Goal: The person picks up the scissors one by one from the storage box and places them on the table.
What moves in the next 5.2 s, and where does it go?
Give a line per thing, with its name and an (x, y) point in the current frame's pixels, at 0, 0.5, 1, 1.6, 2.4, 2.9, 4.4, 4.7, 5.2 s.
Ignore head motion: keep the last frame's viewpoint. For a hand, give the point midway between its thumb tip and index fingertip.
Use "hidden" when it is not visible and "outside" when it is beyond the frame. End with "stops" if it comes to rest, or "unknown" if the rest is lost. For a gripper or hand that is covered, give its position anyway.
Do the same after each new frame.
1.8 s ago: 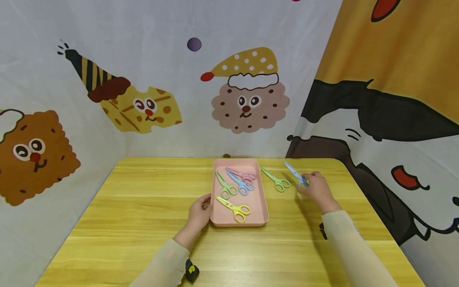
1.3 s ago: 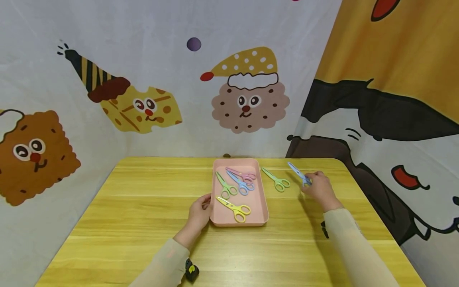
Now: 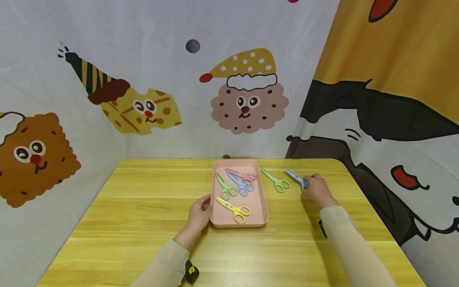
right hand: (305, 185) (305, 186) (304, 186) (304, 187) (303, 186) (302, 186) (289, 180) (282, 180) (270, 183)

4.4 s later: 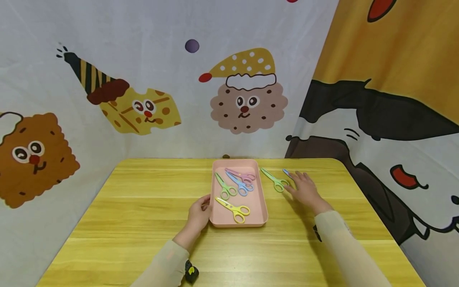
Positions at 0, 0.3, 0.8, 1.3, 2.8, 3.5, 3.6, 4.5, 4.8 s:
right hand: (289, 180) (281, 179) (270, 182) unknown

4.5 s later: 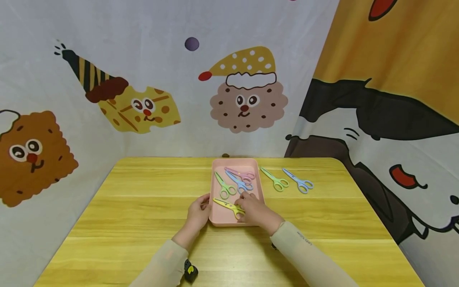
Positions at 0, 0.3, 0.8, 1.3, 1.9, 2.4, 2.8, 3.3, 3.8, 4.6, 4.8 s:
yellow scissors: (233, 208) (233, 208) (232, 208) (233, 208) (234, 205) (236, 200) (238, 197) (242, 194) (247, 190) (255, 187) (258, 187)
right hand: (236, 213) (236, 214) (236, 214) (237, 215) (238, 212) (240, 209) (242, 204) (247, 199) (251, 196) (259, 193) (262, 193)

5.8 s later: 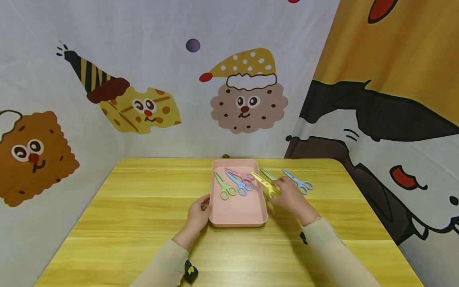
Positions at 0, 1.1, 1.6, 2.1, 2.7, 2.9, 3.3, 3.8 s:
yellow scissors: (268, 185) (278, 182) (282, 182) (287, 181) (294, 180) (296, 179) (301, 179) (306, 178)
right hand: (272, 192) (285, 189) (288, 189) (292, 187) (298, 186) (301, 186) (305, 185) (310, 185)

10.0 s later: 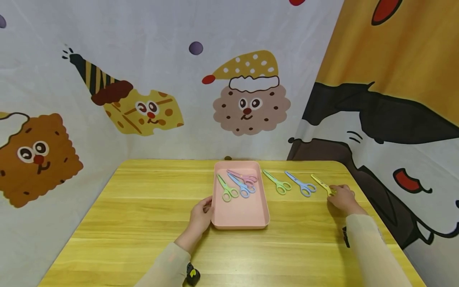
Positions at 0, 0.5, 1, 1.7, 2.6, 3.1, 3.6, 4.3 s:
right hand: (332, 193) (327, 187) (312, 181) (295, 181) (274, 180) (264, 180) (256, 180) (244, 184)

